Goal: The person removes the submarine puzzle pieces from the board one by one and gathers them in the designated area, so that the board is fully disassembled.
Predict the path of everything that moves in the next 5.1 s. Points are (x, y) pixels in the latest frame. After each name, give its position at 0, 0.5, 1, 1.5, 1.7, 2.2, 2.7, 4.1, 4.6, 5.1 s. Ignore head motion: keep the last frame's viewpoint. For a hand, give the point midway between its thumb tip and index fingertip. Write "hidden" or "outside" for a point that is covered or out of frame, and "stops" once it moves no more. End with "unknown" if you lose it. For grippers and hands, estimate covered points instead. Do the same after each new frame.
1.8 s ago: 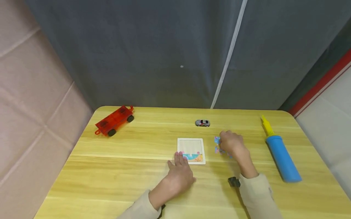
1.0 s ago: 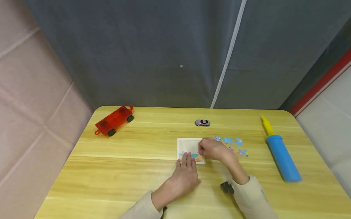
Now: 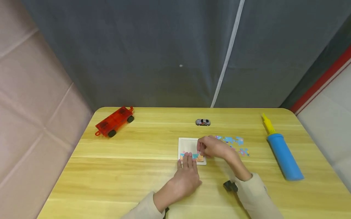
orange and teal corner puzzle piece: (200, 158) (209, 154) (234, 158) (253, 163) (251, 163) (249, 162) hidden (249, 163) stops
blue puzzle piece with a sandy edge: (194, 156) (194, 156) (194, 156) (194, 156) (194, 156) (194, 156) (194, 156) (190, 157) (193, 157) (216, 156)
right hand: (200, 153) (211, 152) (238, 156) (257, 161) (256, 161) (255, 158) (227, 151) (194, 157) (198, 157) (219, 155)

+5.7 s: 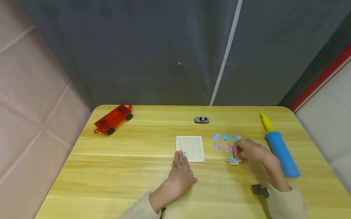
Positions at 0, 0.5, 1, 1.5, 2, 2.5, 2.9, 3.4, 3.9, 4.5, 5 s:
peach and blue corner puzzle piece: (183, 153) (183, 153) (183, 153) (183, 153) (183, 153) (182, 155) (182, 154) (183, 154) (189, 154) (202, 154) (216, 159)
left hand: (192, 170) (192, 170) (191, 170) (192, 169) (183, 156) (181, 152) stops
right hand: (240, 159) (240, 157) (232, 155) (198, 151) (186, 150) (184, 153) (184, 153) (184, 150) (192, 149) (205, 148) (217, 154)

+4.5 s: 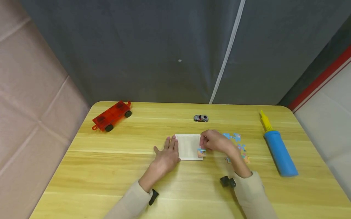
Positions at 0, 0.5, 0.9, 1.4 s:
peach and blue corner puzzle piece: (201, 153) (215, 157) (219, 156) (220, 156)
right hand: (205, 147) (215, 153) (221, 153) (220, 150)

